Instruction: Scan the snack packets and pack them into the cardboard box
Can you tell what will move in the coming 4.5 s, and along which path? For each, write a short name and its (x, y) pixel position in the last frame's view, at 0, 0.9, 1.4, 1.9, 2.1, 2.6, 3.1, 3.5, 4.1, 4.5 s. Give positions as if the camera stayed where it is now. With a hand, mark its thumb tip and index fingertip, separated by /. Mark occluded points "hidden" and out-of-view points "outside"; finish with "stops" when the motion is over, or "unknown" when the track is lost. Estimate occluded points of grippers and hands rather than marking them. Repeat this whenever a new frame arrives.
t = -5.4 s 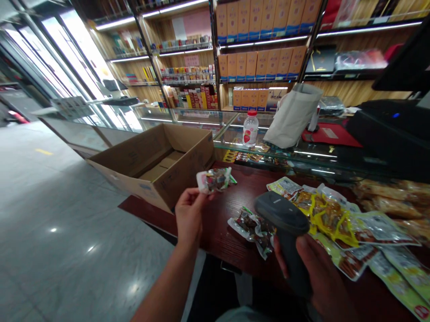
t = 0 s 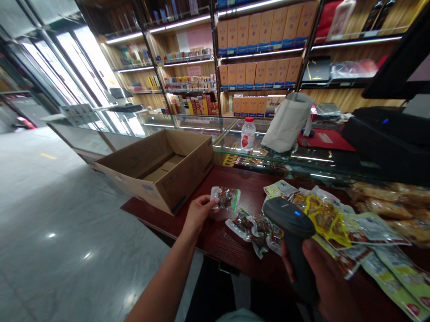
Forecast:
black handheld barcode scanner: hidden (278, 231) (276, 231) (294, 228) (308, 226) (309, 224) (299, 228) (282, 233) (276, 232) (272, 230)
small clear packet of dark snack: (226, 199) (226, 191) (222, 191) (165, 154) (171, 167) hidden hidden hidden hidden hidden
small clear packet of dark snack: (240, 224) (240, 224) (240, 224) (240, 224) (240, 224) (242, 221) (229, 199) (228, 197) stops
left hand: (222, 200)/(218, 202) (221, 197)/(220, 197) (217, 197)/(216, 197) (161, 165)/(159, 165) (165, 165)/(163, 158) (243, 228)/(235, 219) (225, 204)/(222, 201) (223, 199)/(221, 195) stops

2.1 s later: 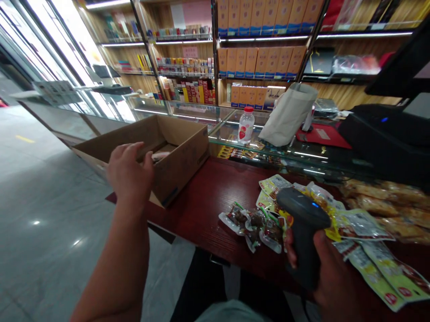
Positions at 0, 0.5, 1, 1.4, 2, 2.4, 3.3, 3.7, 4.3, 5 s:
black handheld barcode scanner: (304, 224) (304, 222) (294, 225) (278, 230) (272, 230) (267, 227) (307, 216) (304, 218) (281, 226) (275, 229)
small clear packet of dark snack: (232, 218) (235, 216) (223, 193) (222, 192) (222, 192) (220, 189) hidden hidden hidden hidden
small clear packet of dark snack: (255, 218) (255, 218) (255, 218) (255, 218) hidden hidden (253, 215) (249, 213) (226, 191) (223, 191)
left hand: (153, 154)/(150, 146) (235, 222)/(228, 213) (219, 198)/(215, 195) (216, 193)/(214, 189) (214, 192)/(215, 189) (214, 191)/(213, 189) (239, 209)/(234, 213) (238, 208)/(237, 212) (214, 199)/(213, 200) (210, 200)/(210, 200)
right hand: (314, 229)/(291, 228) (313, 226)/(293, 226) (303, 229)/(281, 225) (286, 236)/(269, 251) (280, 237)/(273, 258) (275, 235)/(267, 255) (315, 220)/(296, 220) (311, 219)/(291, 219) (289, 229)/(274, 244) (285, 236)/(273, 255)

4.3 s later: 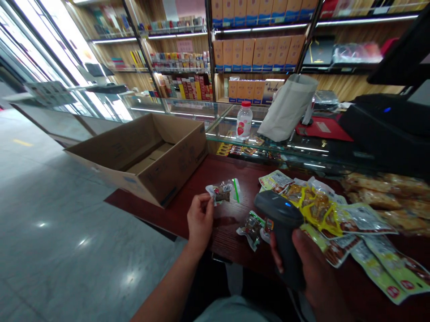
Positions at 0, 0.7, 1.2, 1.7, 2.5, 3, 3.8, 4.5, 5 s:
black handheld barcode scanner: (282, 224) (275, 228) (273, 230) (306, 228) (344, 234) (333, 235) (311, 235) (305, 235) (305, 235)
small clear packet of dark snack: (224, 191) (221, 191) (222, 191) (150, 149) hidden hidden hidden hidden hidden
small clear packet of dark snack: (252, 229) (252, 229) (252, 229) (252, 229) (251, 224) (238, 200) (243, 183) stops
left hand: (213, 199)/(212, 199) (209, 200)/(209, 199) (210, 199)/(211, 199) (142, 147)/(138, 152) (248, 230)/(245, 220) (236, 210)/(234, 204) (232, 186)/(227, 185) stops
right hand: (290, 228)/(275, 243) (286, 236)/(274, 255) (285, 239)/(274, 259) (313, 233)/(296, 242) (357, 239)/(331, 233) (344, 240)/(316, 239) (325, 240)/(298, 255) (319, 242)/(293, 255) (317, 242)/(294, 257)

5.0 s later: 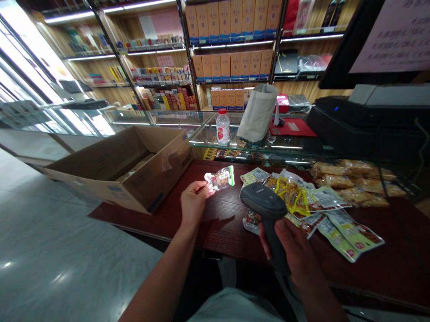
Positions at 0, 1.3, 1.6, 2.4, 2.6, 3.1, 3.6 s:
black handheld barcode scanner: (267, 214) (300, 226) (337, 230) (350, 220) (370, 228) (343, 229) (295, 218)
small clear packet of dark snack: (220, 179) (161, 146) hidden hidden hidden hidden hidden
small clear packet of dark snack: (252, 220) (252, 220) (252, 220) (252, 220) (252, 220) (244, 203) (238, 182)
left hand: (212, 185)/(211, 184) (151, 157)/(149, 152) (149, 156)/(143, 160) (230, 166)/(229, 167) (254, 196)/(246, 193) (245, 208)/(238, 209) (235, 185)/(228, 188)
right hand: (273, 217)/(261, 233) (309, 229)/(289, 240) (348, 238)/(321, 235) (362, 223)/(335, 224) (383, 228)/(352, 226) (357, 232)/(331, 229) (305, 223)/(284, 235)

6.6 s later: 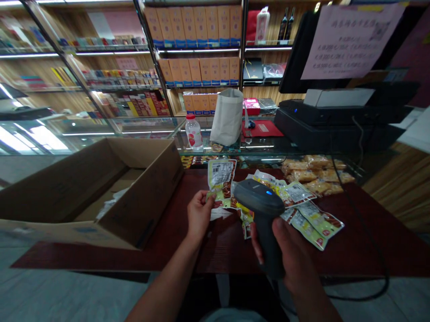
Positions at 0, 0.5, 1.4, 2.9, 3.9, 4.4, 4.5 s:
black handheld barcode scanner: (262, 213) (264, 212) (303, 213) (289, 210) (339, 213) (289, 210) (277, 210)
flat light green snack packet: (221, 211) (221, 211) (230, 194) (173, 159) hidden hidden hidden
yellow-edged snack packet: (247, 188) (247, 188) (247, 188) (247, 188) (245, 188) (220, 189) (217, 189)
left hand: (218, 194)/(213, 197) (216, 193)/(210, 197) (227, 202)/(219, 200) (179, 177)/(176, 177) (246, 193)/(238, 195) (217, 200)/(211, 200) (215, 202)/(207, 204)
right hand: (273, 216)/(254, 237) (274, 217)/(257, 237) (315, 216)/(291, 216) (301, 214)/(277, 216) (360, 219)/(324, 211) (299, 209)/(279, 214) (286, 208)/(267, 216)

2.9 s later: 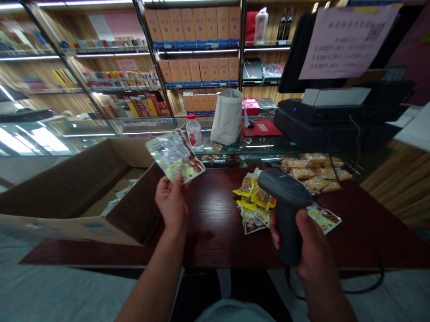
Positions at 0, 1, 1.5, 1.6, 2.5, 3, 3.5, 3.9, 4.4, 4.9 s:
black handheld barcode scanner: (286, 204) (334, 206) (287, 204) (275, 205) (253, 206) (299, 206) (338, 206) (365, 213) (359, 212) (286, 216)
yellow-edged snack packet: (246, 188) (246, 185) (221, 186) (217, 187) (204, 186) (111, 144) hidden hidden hidden hidden
yellow-edged snack packet: (261, 194) (261, 194) (261, 194) (261, 194) (261, 194) (261, 194) (261, 194) (261, 190) (260, 185) (233, 190)
left hand: (181, 175)/(178, 174) (246, 190)/(238, 192) (218, 198)/(212, 197) (216, 199)/(208, 201) (208, 198)/(200, 205) (117, 157)/(98, 155) (193, 170)/(192, 170) (258, 197)/(251, 194) (251, 195)/(247, 198) (227, 205)/(224, 213)
right hand: (298, 207)/(275, 210) (353, 211)/(320, 205) (296, 203)/(277, 209) (283, 202)/(266, 211) (259, 206)/(246, 224) (306, 207)/(287, 211) (356, 211)/(324, 204) (387, 219)/(348, 210) (378, 216)/(340, 210) (298, 216)/(275, 231)

